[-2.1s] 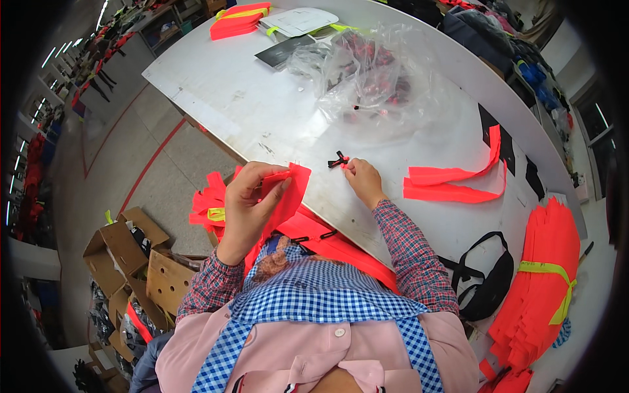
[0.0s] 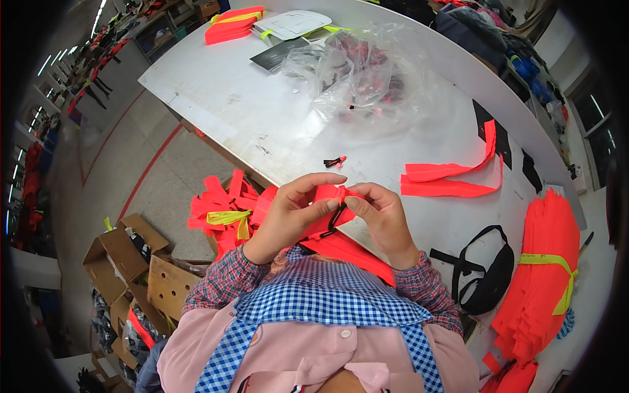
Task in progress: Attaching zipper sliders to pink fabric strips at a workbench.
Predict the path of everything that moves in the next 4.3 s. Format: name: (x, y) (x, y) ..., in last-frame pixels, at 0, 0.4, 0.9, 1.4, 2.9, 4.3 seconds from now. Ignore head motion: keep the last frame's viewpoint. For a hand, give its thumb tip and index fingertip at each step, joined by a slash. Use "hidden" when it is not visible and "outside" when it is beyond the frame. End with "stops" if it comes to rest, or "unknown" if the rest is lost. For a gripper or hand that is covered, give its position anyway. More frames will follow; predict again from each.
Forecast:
pink zipper strip: (322, 214) (317, 224) (312, 217) (315, 221) (318, 222) (355, 202)
left hand: (337, 203)/(341, 181) (328, 201)/(339, 184) (333, 215)/(341, 191) (324, 222)/(334, 213) (328, 228)/(335, 222) (291, 228)/(286, 220)
right hand: (352, 199)/(344, 190) (348, 204)/(343, 207) (344, 204)/(338, 201) (333, 227)/(339, 212) (329, 230)/(337, 219) (443, 153)/(445, 154)

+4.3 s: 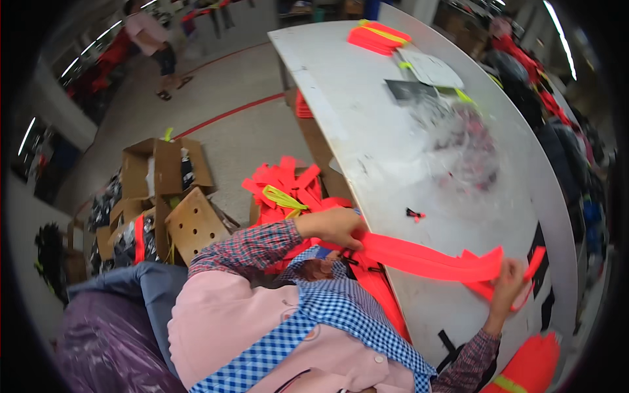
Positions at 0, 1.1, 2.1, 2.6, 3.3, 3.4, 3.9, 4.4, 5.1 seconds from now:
pink zipper strip: (425, 261) (352, 236) (357, 255) stops
clear plastic bag of sliders: (464, 149) (464, 149) (464, 149) (476, 156) (470, 149) (472, 150) (481, 157) (477, 160) (479, 162)
left hand: (358, 250)/(356, 240) (376, 295)/(377, 283) (406, 225)/(417, 218) (444, 196)/(455, 176) (430, 191)/(430, 187) (434, 191)/(434, 187) (437, 196)/(437, 192) (434, 198)/(434, 193) (438, 211)/(434, 183)
right hand: (503, 261)/(503, 262) (412, 316)/(414, 305) (437, 261)/(438, 261) (469, 197)/(473, 193) (451, 174)/(452, 167) (447, 166)/(447, 160) (443, 159)/(439, 156) (441, 187)/(446, 182) (429, 234)/(431, 230)

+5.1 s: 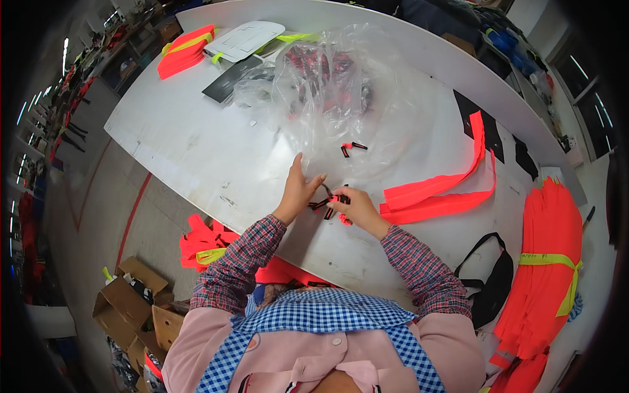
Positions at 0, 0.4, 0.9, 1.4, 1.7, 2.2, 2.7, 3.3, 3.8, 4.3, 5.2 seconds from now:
pink zipper strip: (459, 178) (459, 178) (459, 178) (455, 178) (458, 183) (442, 189) (424, 202) (420, 246) (253, 241) (168, 206) (296, 275)
pink zipper strip: hidden hidden hidden hidden hidden (484, 227) (445, 236) (413, 301) stops
clear plastic bag of sliders: (329, 93) (329, 77) (343, 62) (338, 69) (350, 70) (341, 83) stops
left hand: (323, 177)/(299, 152) (324, 88)/(327, 86) (278, 6)/(278, 4) (360, 112)/(365, 98) (369, 121)/(374, 103) (424, 205)/(416, 189) (411, 217)/(405, 221) (439, 245)/(430, 239) (248, 184)/(271, 166) (187, 285)/(191, 272) (284, 299)/(292, 289)
right hand: (331, 205)/(332, 198) (364, 186)/(367, 179) (415, 172)/(416, 166) (449, 178)/(462, 175) (459, 179)/(466, 186) (462, 173)/(455, 168) (420, 209)/(428, 205) (464, 184)/(453, 182) (317, 262)/(320, 244) (400, 230)/(405, 222) (359, 238)/(331, 242)

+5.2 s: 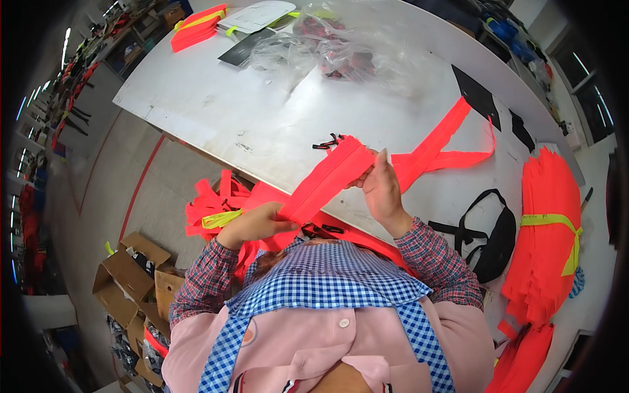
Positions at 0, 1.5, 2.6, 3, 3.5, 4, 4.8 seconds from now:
pink zipper strip: (313, 195) (319, 209) (305, 184) (321, 195) (324, 201) (315, 207) (303, 223)
zipper slider with black pull: hidden hidden (348, 177) (341, 191) (341, 195) (328, 193) (315, 213)
left hand: (298, 229)/(305, 222) (315, 205)/(323, 192) (305, 176)/(307, 164) (323, 194)/(332, 178) (324, 197)/(334, 180) (318, 179)/(327, 173) (314, 195)/(328, 179)
right hand: (372, 153)/(347, 159) (324, 199)/(322, 205) (369, 174)/(367, 168) (343, 188)/(342, 164) (342, 188)/(337, 160) (340, 182)/(334, 174) (331, 196)/(326, 199)

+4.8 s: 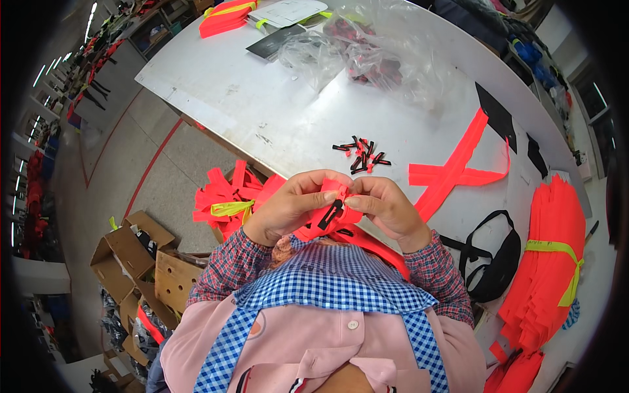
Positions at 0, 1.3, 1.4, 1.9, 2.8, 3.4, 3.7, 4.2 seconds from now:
pink zipper strip: (319, 221) (320, 219) (320, 220) (326, 220) (318, 218) (304, 217) (350, 196) (372, 163)
zipper slider with black pull: (332, 212) (339, 213) (339, 214) (341, 228) (330, 218) (329, 206) (344, 230) (359, 181)
left hand: (334, 194)/(349, 181) (328, 213)/(337, 208) (329, 214)/(337, 209) (333, 216)/(341, 212) (338, 196)/(338, 193) (338, 181)/(332, 183) (350, 223)/(357, 211) (250, 216)/(248, 209)
right hand: (350, 198)/(344, 200) (337, 220)/(341, 206) (337, 220)/(341, 206) (340, 221)/(348, 212) (336, 202)/(342, 197) (340, 180)/(338, 186) (398, 135)/(385, 143) (523, 135)/(507, 121)

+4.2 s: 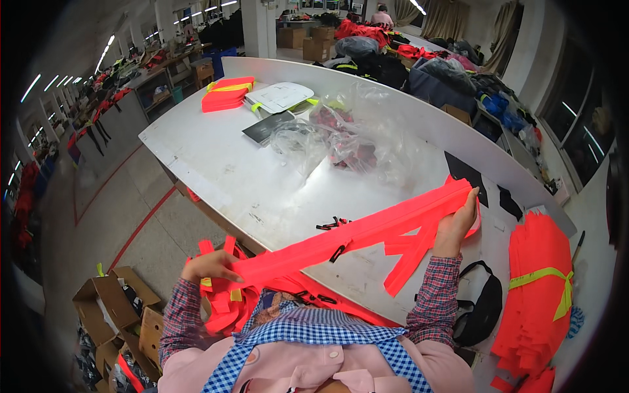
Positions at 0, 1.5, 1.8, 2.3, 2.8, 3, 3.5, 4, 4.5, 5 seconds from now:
pink zipper strip: (349, 237) (308, 282) (304, 277) (305, 272) (310, 262) (321, 262) (323, 265) (315, 276) (311, 279) (305, 283)
zipper slider with black pull: hidden hidden hidden (351, 241) (359, 235) (335, 255) (326, 266) (312, 255) (310, 258) (309, 258)
left hand: (243, 283)/(241, 278) (305, 269)/(315, 255) (304, 275)/(313, 265) (301, 273)/(308, 261) (310, 259)/(313, 250) (322, 260)/(327, 249) (322, 263)/(330, 251) (320, 252)/(324, 233) (319, 257)/(327, 241) (321, 262)/(330, 252)
right hand: (479, 189)/(465, 181) (315, 260)/(313, 267) (324, 255)/(321, 262) (347, 248)/(352, 244) (368, 240)/(361, 233) (350, 251)/(344, 239) (336, 257)/(332, 245) (334, 257)/(333, 254) (334, 258)/(331, 260) (331, 264)/(330, 266)

